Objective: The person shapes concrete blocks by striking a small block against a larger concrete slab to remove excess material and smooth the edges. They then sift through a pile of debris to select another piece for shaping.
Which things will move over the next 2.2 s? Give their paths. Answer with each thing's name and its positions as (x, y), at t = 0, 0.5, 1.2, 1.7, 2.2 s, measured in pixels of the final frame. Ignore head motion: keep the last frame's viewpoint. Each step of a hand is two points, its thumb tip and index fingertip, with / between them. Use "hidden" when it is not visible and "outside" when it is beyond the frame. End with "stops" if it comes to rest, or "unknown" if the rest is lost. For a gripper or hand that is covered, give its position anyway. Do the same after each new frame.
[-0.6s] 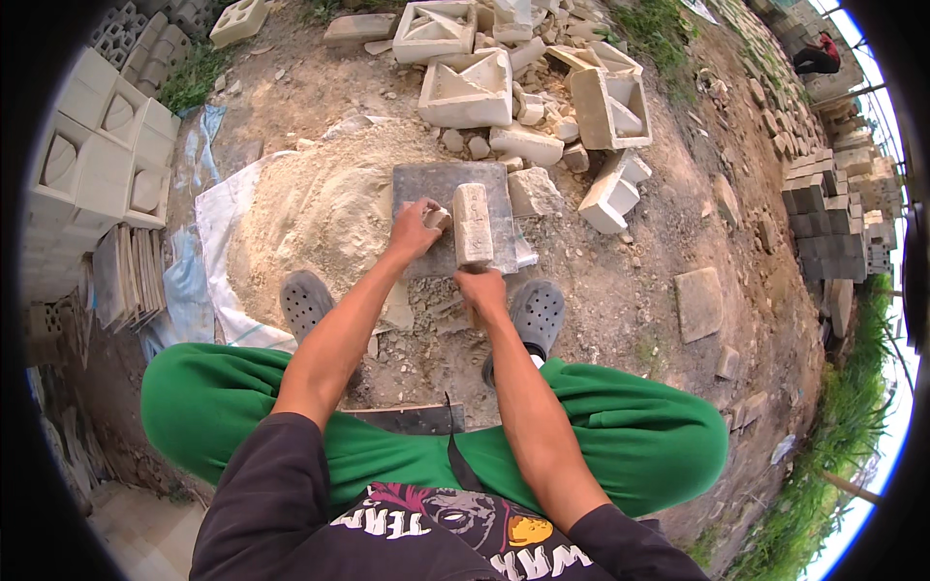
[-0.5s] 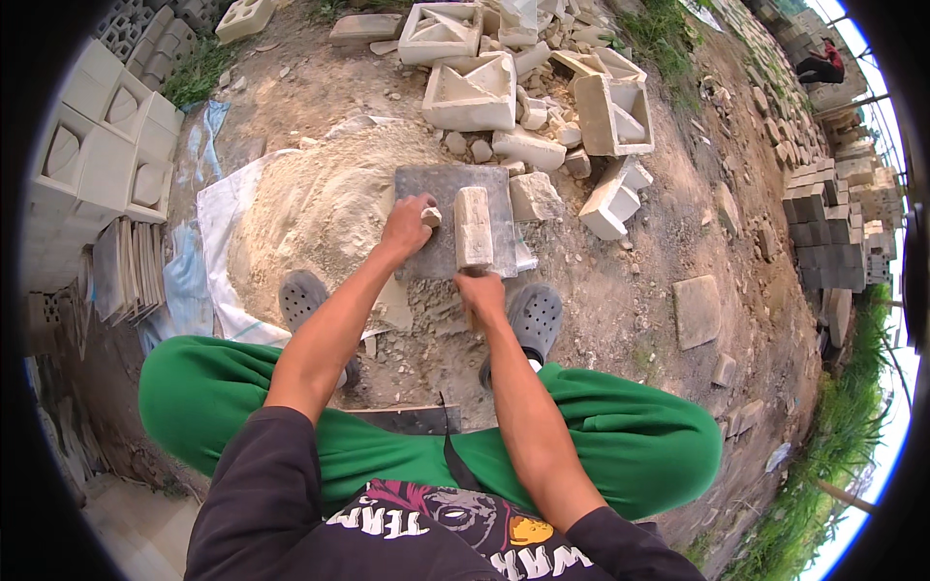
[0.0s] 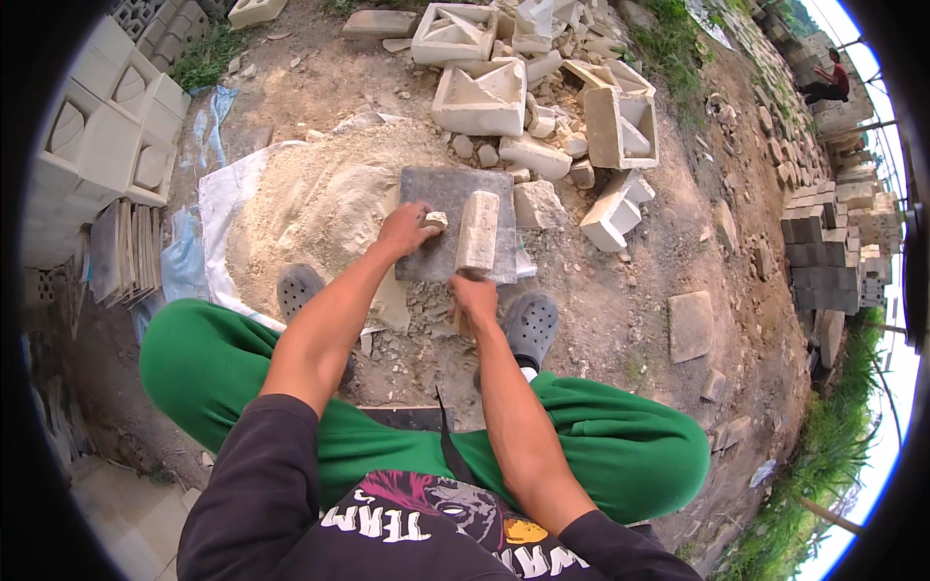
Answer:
small pale stone chunk: (436, 219) (435, 224) (445, 237) (434, 235) (422, 232)
wooden mallet with blocky head: (478, 234) (483, 232) (488, 236) (478, 227) (452, 216)
left hand: (436, 232)/(428, 213) (442, 238)/(418, 215) (439, 247)/(440, 229) (425, 246)/(426, 230) (413, 237)/(411, 233)
right hand: (458, 281)/(467, 284) (460, 279)/(466, 285) (462, 280)/(471, 284) (454, 276)/(460, 284) (432, 261)/(437, 266)

